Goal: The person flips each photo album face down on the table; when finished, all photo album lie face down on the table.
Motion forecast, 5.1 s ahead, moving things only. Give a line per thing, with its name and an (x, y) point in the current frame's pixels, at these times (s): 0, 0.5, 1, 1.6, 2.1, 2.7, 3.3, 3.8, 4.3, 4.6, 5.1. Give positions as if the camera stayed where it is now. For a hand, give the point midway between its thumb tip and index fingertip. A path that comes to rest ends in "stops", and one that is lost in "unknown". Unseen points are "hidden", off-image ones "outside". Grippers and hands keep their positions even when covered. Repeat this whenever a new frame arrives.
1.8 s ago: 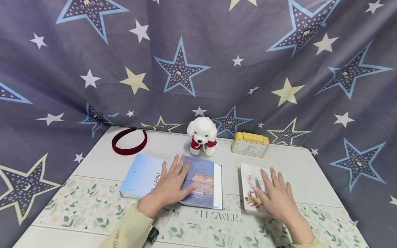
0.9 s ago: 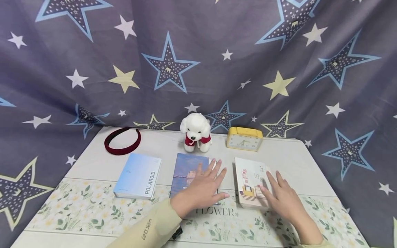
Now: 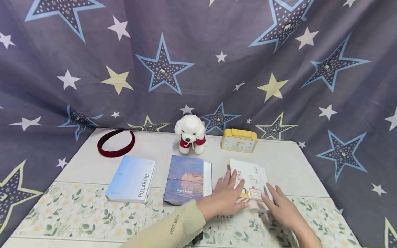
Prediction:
white illustrated photo album: (250, 184) (250, 184) (249, 184) (247, 185) (246, 185) (248, 186) (248, 184) (247, 182) (243, 178) (238, 176) (232, 174)
right hand: (260, 187) (259, 186) (263, 182) (266, 179) (269, 180) (270, 178) (272, 177) (268, 174) (252, 173) (241, 176) (234, 177)

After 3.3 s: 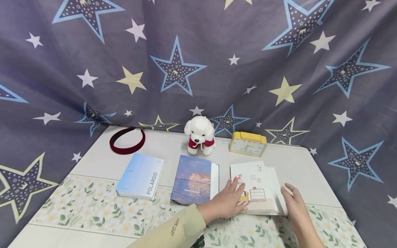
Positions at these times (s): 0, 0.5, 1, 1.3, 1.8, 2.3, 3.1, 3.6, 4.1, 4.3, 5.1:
white illustrated photo album: (256, 188) (255, 185) (252, 181) (246, 179) (240, 177) (237, 178) (252, 182) (257, 187) (254, 187) (253, 187) (250, 190)
left hand: (242, 194) (246, 187) (251, 184) (248, 182) (240, 178) (234, 174) (237, 180) (238, 188) (238, 189) (240, 190) (223, 185)
right hand: (281, 182) (278, 179) (261, 176) (249, 179) (242, 180) (239, 182) (260, 188) (268, 189) (268, 189) (266, 189) (249, 182)

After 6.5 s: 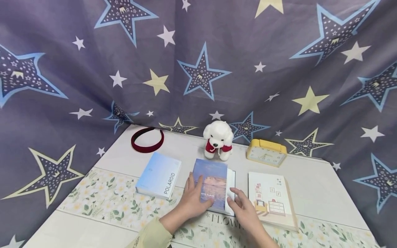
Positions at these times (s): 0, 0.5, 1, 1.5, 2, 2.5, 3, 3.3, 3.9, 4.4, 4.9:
purple seascape photo album: (212, 186) (211, 186) (212, 185) (212, 185) (211, 183) (211, 182) (210, 180) (210, 178) stops
right hand: (225, 191) (230, 187) (235, 186) (239, 184) (237, 182) (231, 181) (218, 184) (210, 185) (211, 183) (215, 186) (222, 187)

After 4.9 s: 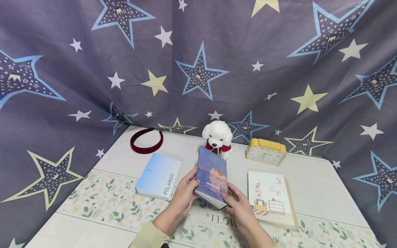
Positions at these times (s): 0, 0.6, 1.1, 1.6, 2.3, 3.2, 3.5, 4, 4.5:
left hand: (195, 171) (196, 177) (196, 179) (194, 180) (180, 173) (152, 171) (152, 171) (149, 170) (153, 172)
right hand: (221, 186) (225, 188) (226, 187) (223, 189) (203, 186) (173, 187) (171, 186) (170, 185) (173, 183)

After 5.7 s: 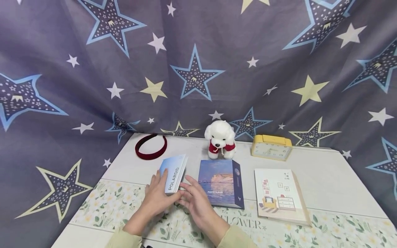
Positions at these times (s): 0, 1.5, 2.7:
left hand: (171, 178) (149, 169) (152, 183)
right hand: (182, 179) (178, 189) (177, 191)

